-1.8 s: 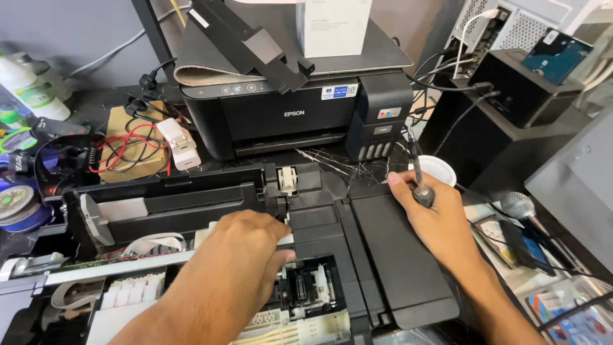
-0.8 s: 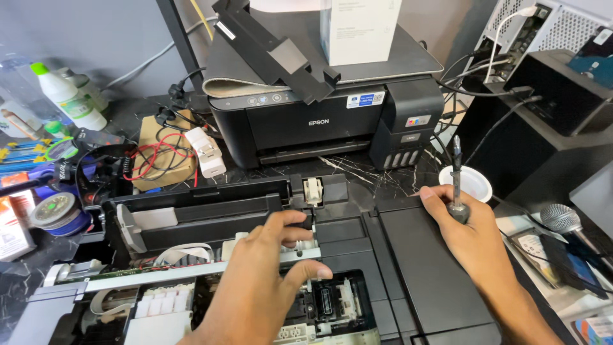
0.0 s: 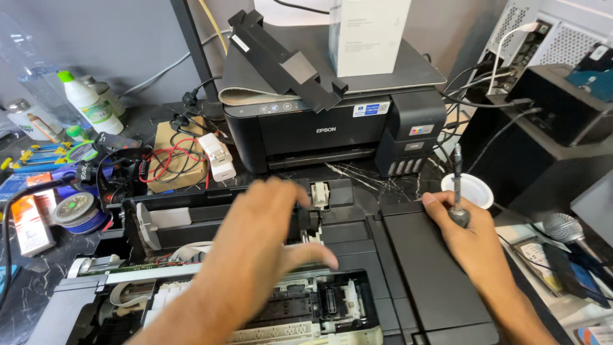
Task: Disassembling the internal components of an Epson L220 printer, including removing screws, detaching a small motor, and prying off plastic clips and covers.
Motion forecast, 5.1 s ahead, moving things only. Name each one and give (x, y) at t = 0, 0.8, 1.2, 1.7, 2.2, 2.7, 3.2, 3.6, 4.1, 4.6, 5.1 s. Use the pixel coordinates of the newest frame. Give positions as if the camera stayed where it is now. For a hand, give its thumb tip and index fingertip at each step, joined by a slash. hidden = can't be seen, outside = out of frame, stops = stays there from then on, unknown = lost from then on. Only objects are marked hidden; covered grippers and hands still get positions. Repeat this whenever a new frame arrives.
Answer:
green-handled screwdriver: (458, 211) (454, 210) (452, 211) (451, 210) (451, 203) (462, 207) (408, 157) (406, 178) (376, 193) stops
left hand: (338, 266)/(304, 206) (305, 211)/(314, 187) (300, 210)/(309, 187) (297, 197)/(309, 190) (317, 184)/(316, 191) (311, 179)/(315, 178) (328, 190)/(299, 195) (325, 195)/(336, 196) (325, 187)/(338, 191) stops
right hand: (427, 196)/(423, 215) (423, 199)/(414, 207) (427, 199)/(417, 206) (424, 199)/(414, 206) (425, 193)/(422, 202) (462, 241)/(449, 192) (403, 180)/(420, 137) (395, 195)/(428, 173) (371, 203)/(398, 192) (379, 211)/(402, 198) (379, 215)/(397, 196)

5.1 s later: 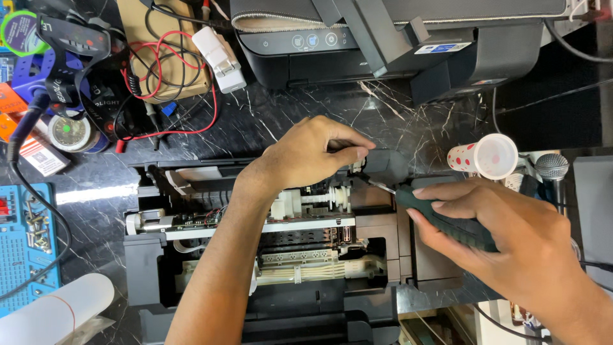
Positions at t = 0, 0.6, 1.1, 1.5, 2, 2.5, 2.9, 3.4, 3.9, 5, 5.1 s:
green-handled screwdriver: (423, 205) (384, 192) (401, 193) (404, 201) (397, 194) (409, 198) (395, 206) (430, 208) (402, 209) (404, 190) (417, 194)
left hand: (364, 151)/(374, 149) (363, 152)/(374, 151) (363, 151)/(374, 149) (361, 152)/(373, 148) (366, 151)/(372, 150) (353, 153)/(367, 146) (352, 156)/(367, 149) (395, 220)/(443, 162) (374, 207)/(397, 184) (358, 203)/(360, 150) (357, 202)/(361, 150)
right hand: (422, 226)/(446, 218) (349, 219)/(397, 152) (398, 205)/(429, 183) (375, 201)/(440, 220) (376, 220)/(382, 152) (390, 196)/(429, 168) (381, 215)/(383, 175) (406, 183)/(447, 155) (380, 208)/(415, 152) (389, 204)/(395, 151) (408, 212)/(421, 150)

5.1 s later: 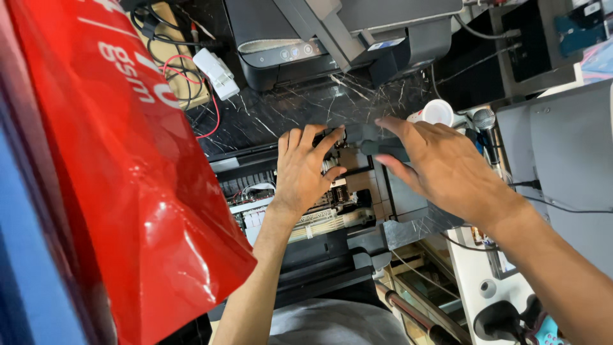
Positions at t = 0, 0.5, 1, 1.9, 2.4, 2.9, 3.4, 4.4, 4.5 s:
green-handled screwdriver: (383, 149) (377, 153) (381, 159) (385, 155) (380, 150) (372, 157) (369, 152) (376, 154) (372, 158)
left hand: (344, 169)/(341, 129) (359, 176)/(374, 130) (367, 159)/(376, 149) (355, 166)/(377, 137) (362, 152)/(374, 140) (358, 156)/(362, 141) (348, 162)/(373, 138) (366, 159)/(367, 137) (364, 160)/(363, 138)
right hand: (379, 161)/(380, 120) (366, 141)/(383, 109) (370, 164)/(369, 125) (379, 143)/(379, 127) (371, 156)/(372, 126) (360, 147)/(364, 138) (358, 150)/(379, 123) (353, 143)/(387, 153) (364, 143)/(377, 157)

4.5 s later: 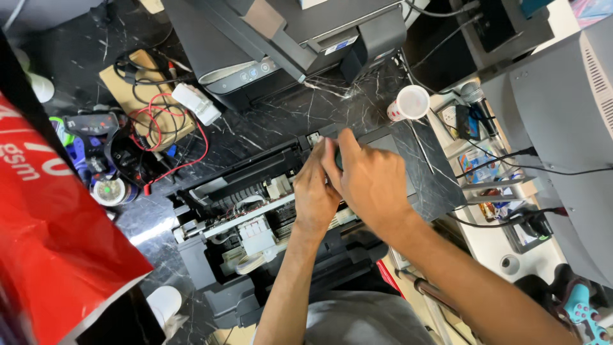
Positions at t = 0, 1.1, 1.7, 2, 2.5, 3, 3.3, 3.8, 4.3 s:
green-handled screwdriver: (339, 158) (348, 143) (360, 147) (356, 152) (353, 154) (343, 151) (342, 149) (329, 146) (329, 146)
left hand: (339, 159)/(331, 139) (307, 144)/(317, 126) (314, 142)/(319, 134) (315, 139)/(320, 134) (314, 139)/(319, 132) (313, 140)/(319, 133) (312, 141)/(319, 132) (306, 162)/(334, 166) (303, 164)/(322, 162)
right hand: (329, 146)/(344, 156) (333, 136)/(355, 133) (359, 137)/(376, 141) (356, 143)/(371, 148) (352, 143)/(366, 150) (333, 143)/(350, 144) (330, 140)/(346, 142) (310, 141)/(320, 120) (304, 147)/(350, 138)

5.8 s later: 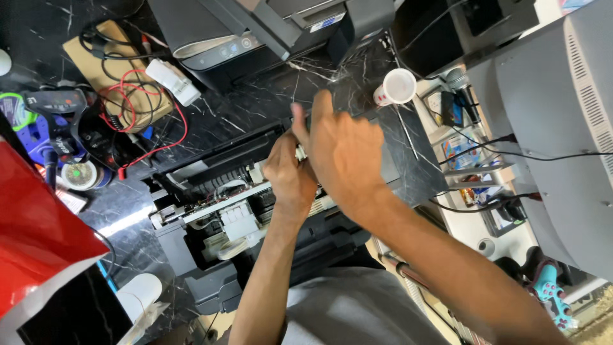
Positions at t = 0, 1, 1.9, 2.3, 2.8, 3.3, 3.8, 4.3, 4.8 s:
green-handled screwdriver: (308, 125) (315, 130) (341, 124) (350, 137) (344, 141) (344, 140) (342, 139) (336, 138) (313, 128)
left hand: (311, 135)/(304, 130) (316, 129)/(312, 123) (304, 149)/(293, 107) (314, 146)/(298, 113) (313, 145)/(295, 112) (313, 145)/(293, 118) (312, 145)/(293, 118) (312, 145)/(293, 118) (310, 145)/(288, 120)
right hand: (292, 113)/(323, 121) (294, 126)/(337, 115) (333, 124)/(350, 113) (349, 135)/(356, 130) (341, 138)/(350, 132) (342, 137)/(351, 131) (342, 135)/(351, 131) (330, 136)/(343, 130) (289, 121)/(329, 130)

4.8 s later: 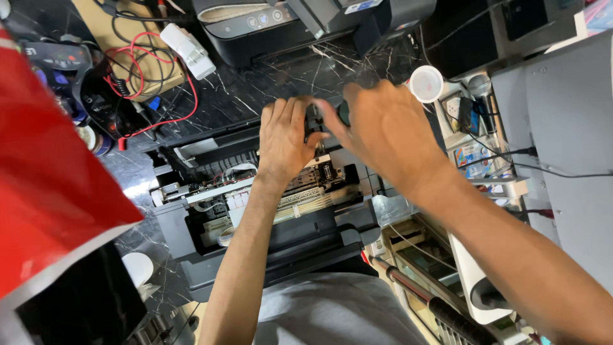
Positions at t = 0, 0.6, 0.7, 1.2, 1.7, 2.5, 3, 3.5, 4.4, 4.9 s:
green-handled screwdriver: (342, 114) (348, 110) (347, 110) (351, 109) (348, 113) (355, 121) (379, 137) (373, 136) (337, 118) (346, 113)
left hand: (327, 135)/(308, 105) (337, 129)/(357, 111) (339, 120)/(355, 96) (354, 120)/(343, 99) (332, 120)/(344, 97) (348, 126)/(342, 123) (339, 137)/(315, 94) (315, 127)/(321, 99) (310, 127)/(316, 99) (320, 128)/(331, 136)
right hand: (318, 104)/(359, 119) (332, 98)/(364, 61) (333, 97)/(363, 62) (334, 92)/(355, 85) (342, 119)/(338, 82) (343, 109)/(368, 99) (372, 145)/(379, 132) (367, 130)/(374, 132) (325, 121)/(328, 102) (327, 105)/(360, 99)

